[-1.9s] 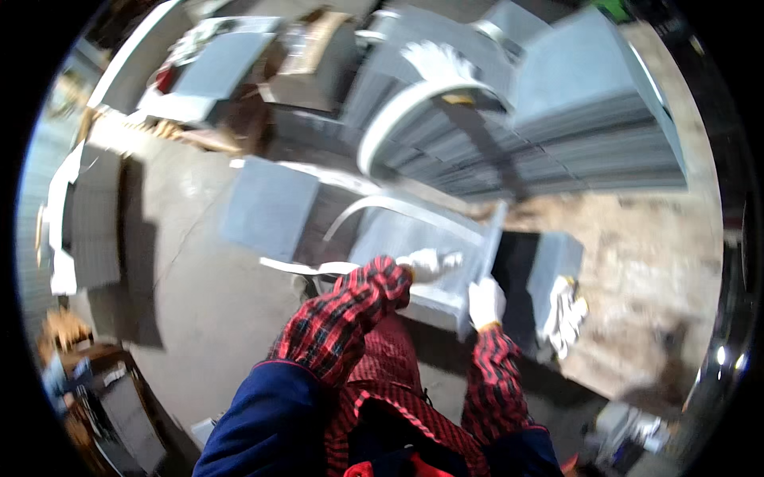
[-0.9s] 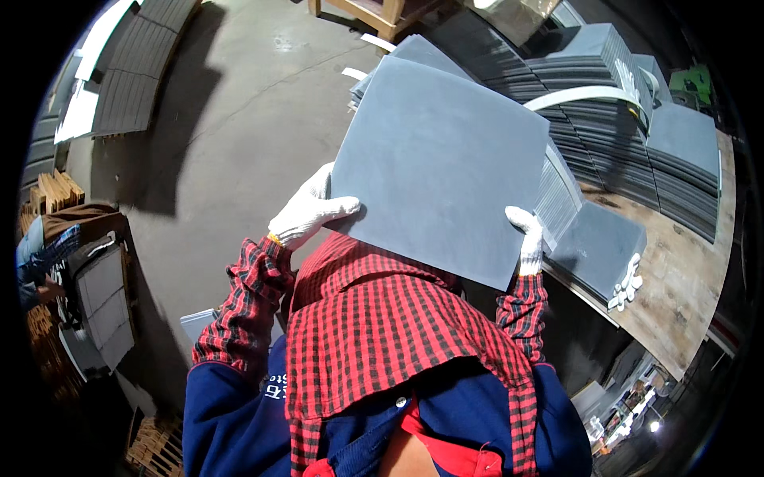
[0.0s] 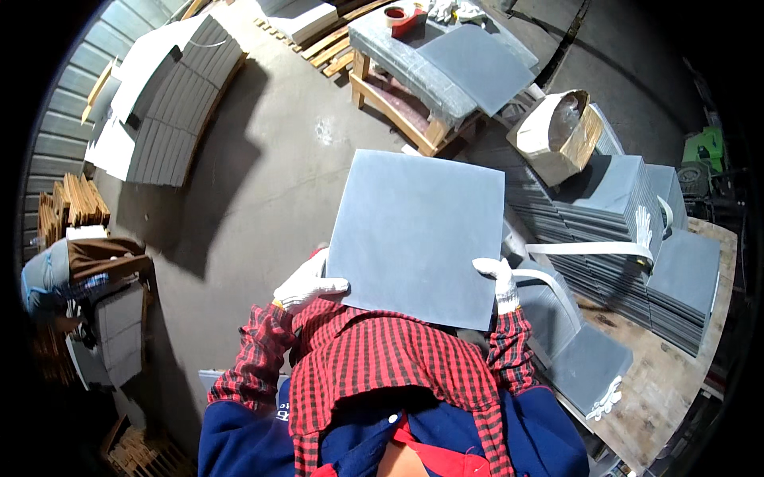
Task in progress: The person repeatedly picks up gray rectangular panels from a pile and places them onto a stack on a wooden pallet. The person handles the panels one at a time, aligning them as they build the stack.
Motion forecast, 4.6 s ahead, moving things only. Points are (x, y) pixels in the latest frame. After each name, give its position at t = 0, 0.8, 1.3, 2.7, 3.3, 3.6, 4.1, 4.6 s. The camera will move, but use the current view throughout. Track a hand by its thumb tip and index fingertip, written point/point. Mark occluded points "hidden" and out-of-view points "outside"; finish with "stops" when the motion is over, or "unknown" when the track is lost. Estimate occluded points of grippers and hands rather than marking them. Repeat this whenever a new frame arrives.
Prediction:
gray square panel: (418, 235) (375, 141) (408, 104) (439, 74) (435, 96) (458, 107) (465, 145) (610, 216)
left hand: (350, 284)/(350, 253) (319, 126)/(319, 136) (347, 88)/(339, 100) (390, 35)/(396, 52) (374, 49)/(379, 60) (390, 58)/(394, 66) (400, 97)/(408, 103) (557, 171)/(562, 176)
right hand: (504, 252)/(470, 262) (414, 212)/(404, 209) (444, 165)/(432, 166) (471, 130)/(467, 132) (448, 148)/(444, 143) (475, 168)/(458, 166) (471, 233)/(457, 240) (598, 285)/(598, 283)

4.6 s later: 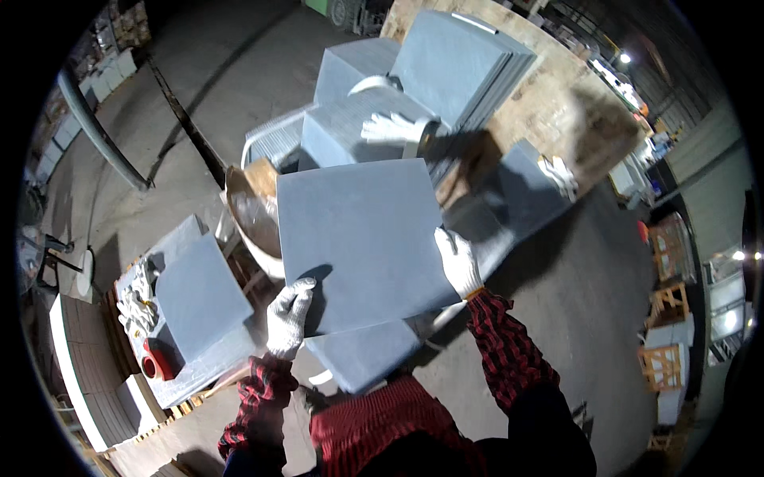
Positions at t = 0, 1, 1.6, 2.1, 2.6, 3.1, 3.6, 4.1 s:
gray square panel: (363, 243) (388, 140) (392, 148) stops
white work glove with yellow cuff: (559, 175) (559, 175) (559, 175) (546, 167) (536, 179) (522, 166) (490, 199) (518, 200)
left hand: (306, 293)/(313, 286) (323, 173)/(324, 170) (394, 330)/(395, 329) (455, 325)/(450, 327) (488, 330)/(482, 331) (494, 352)/(488, 352) (505, 317)/(499, 316) (502, 327)/(497, 327)
right hand: (440, 238)/(437, 232) (413, 132)/(419, 145) (493, 327)/(495, 327) (547, 188)/(549, 173) (546, 183)/(540, 176) (527, 183)/(522, 169) (487, 202)/(487, 198) (521, 210)/(518, 206)

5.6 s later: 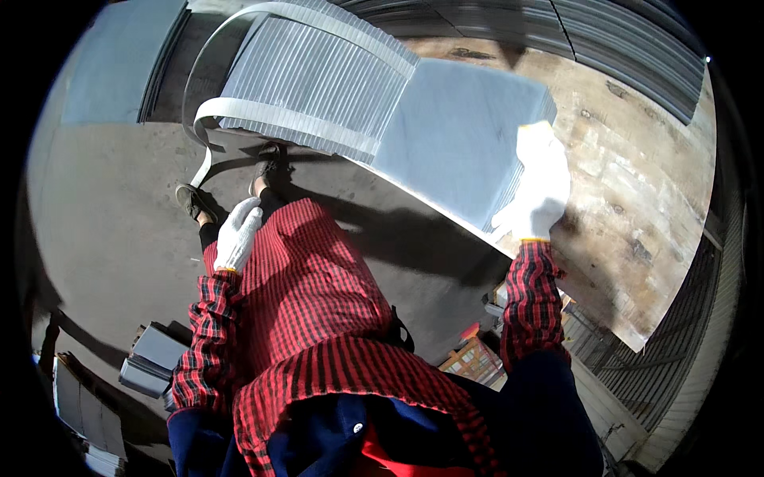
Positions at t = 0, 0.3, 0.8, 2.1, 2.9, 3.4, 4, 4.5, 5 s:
gray square panel: (454, 142) (454, 142) (454, 142) (454, 142) (438, 104) (405, 136) (144, 207) (171, 134) (292, 10)
white work glove with yellow cuff: (541, 151) (544, 170) stops
left hand: (257, 211)/(259, 201) (283, 195)/(284, 185) (269, 181)/(268, 167) (282, 163)/(280, 143) (242, 203)/(241, 176) (224, 214)/(221, 188) (87, 283)/(95, 261) unknown
right hand: (530, 159)/(537, 151) (533, 182)/(540, 166) (493, 172)/(514, 153) (413, 113)/(444, 95) (453, 110)/(453, 113) (438, 170)/(436, 151) (191, 326)/(175, 291) (240, 229)/(225, 185) (422, 56)/(427, 21)

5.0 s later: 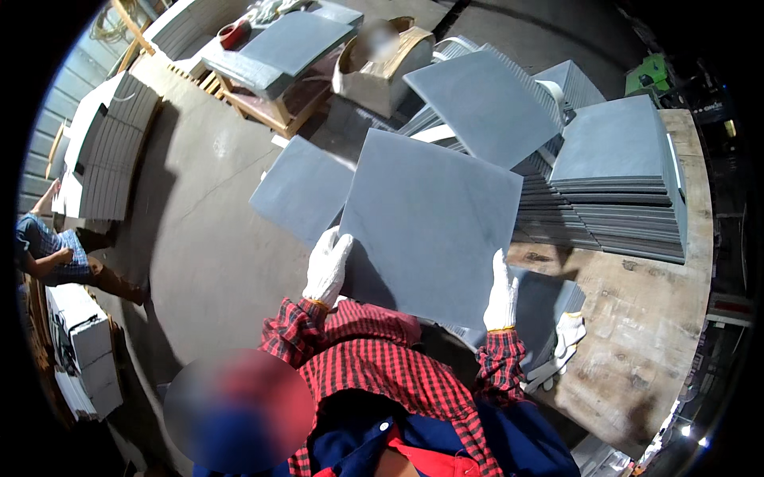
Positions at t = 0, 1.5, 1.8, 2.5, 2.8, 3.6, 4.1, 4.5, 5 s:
gray square panel: (429, 227) (479, 124) stops
white work glove with yellow cuff: (566, 340) (566, 340) (566, 340) (572, 338) (561, 325) (519, 340) (520, 269) (487, 335) (571, 346)
left hand: (347, 238)/(348, 229) (398, 101)/(384, 93) (379, 214)/(378, 212) (332, 320)/(331, 316) (362, 318)/(363, 316) (362, 327)/(361, 323) (367, 346)/(367, 342) (378, 332)/(379, 326) (394, 323)/(394, 316)
right hand: (491, 273)/(497, 250) (540, 164)/(520, 174) (506, 260)/(492, 260) (561, 333)/(573, 328) (556, 335)/(560, 327) (518, 347)/(521, 328) (508, 280)/(516, 262) (485, 341)/(490, 328) (553, 352)/(562, 340)

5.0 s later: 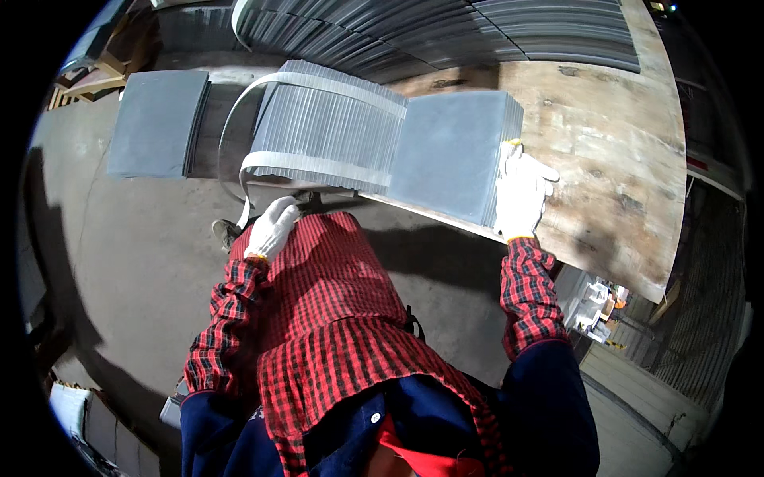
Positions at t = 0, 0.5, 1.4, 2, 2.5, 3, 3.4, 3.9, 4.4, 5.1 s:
gray square panel: (448, 155) (448, 155) (448, 155) (448, 155) (448, 155) (448, 139) (443, 134) (436, 148) (434, 150) (357, 117)
left hand: (294, 208)/(294, 202) (471, 183)/(463, 157) (480, 199)/(451, 170) (491, 189)/(478, 157) (495, 179)/(488, 148) (477, 170)/(468, 142) (467, 167)/(455, 137) (394, 191)/(385, 190) (307, 194)/(303, 189) (252, 158)/(264, 162)
right hand: (506, 181)/(511, 165) (503, 180)/(510, 164) (503, 179)/(512, 163) (502, 181)/(509, 164) (502, 185)/(509, 166) (500, 181)/(510, 162) (497, 176)/(514, 153) (447, 149)/(453, 158) (449, 158)/(451, 163) (466, 121)/(451, 122)

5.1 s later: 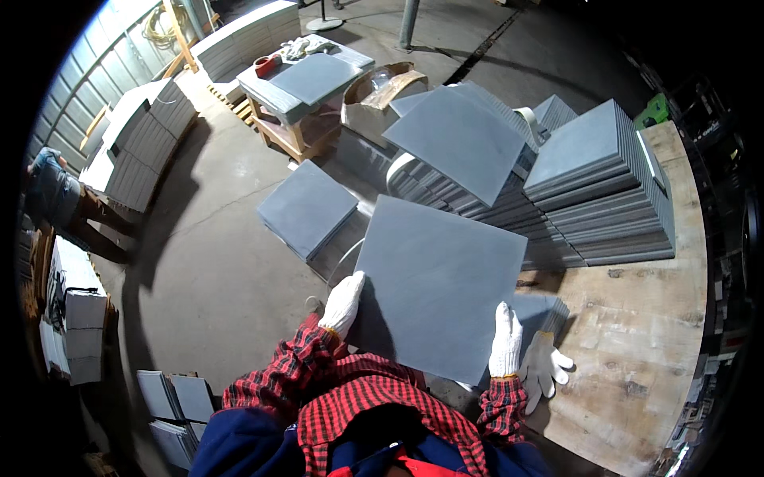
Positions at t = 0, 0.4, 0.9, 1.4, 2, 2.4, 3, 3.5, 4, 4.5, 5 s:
gray square panel: (434, 284) (443, 242) (444, 152) (458, 146) (456, 138) (434, 135) (434, 135) hidden hidden hidden hidden
white work glove with yellow cuff: (544, 366) (544, 366) (544, 366) (544, 366) (544, 366) (544, 366) (558, 359) (533, 325) (462, 357) (504, 299) (478, 370)
left hand: (360, 275)/(365, 283) (370, 216)/(372, 218) (400, 115)/(394, 120) (419, 108)/(416, 110) (414, 105)/(412, 100) (334, 146)/(338, 153) (354, 302)/(352, 305) (355, 329)/(355, 331) (331, 337)/(332, 337) (347, 342)/(348, 343) (360, 325)/(362, 327)
right hand: (503, 307)/(496, 308) (507, 277)/(516, 270) (502, 179)/(511, 185) (511, 169)/(516, 178) (505, 162)/(515, 175) (568, 233)/(584, 227) (546, 350)/(554, 345) (515, 337)/(525, 322) (464, 360)/(467, 352) (494, 305)/(497, 297) (475, 377)/(475, 374)

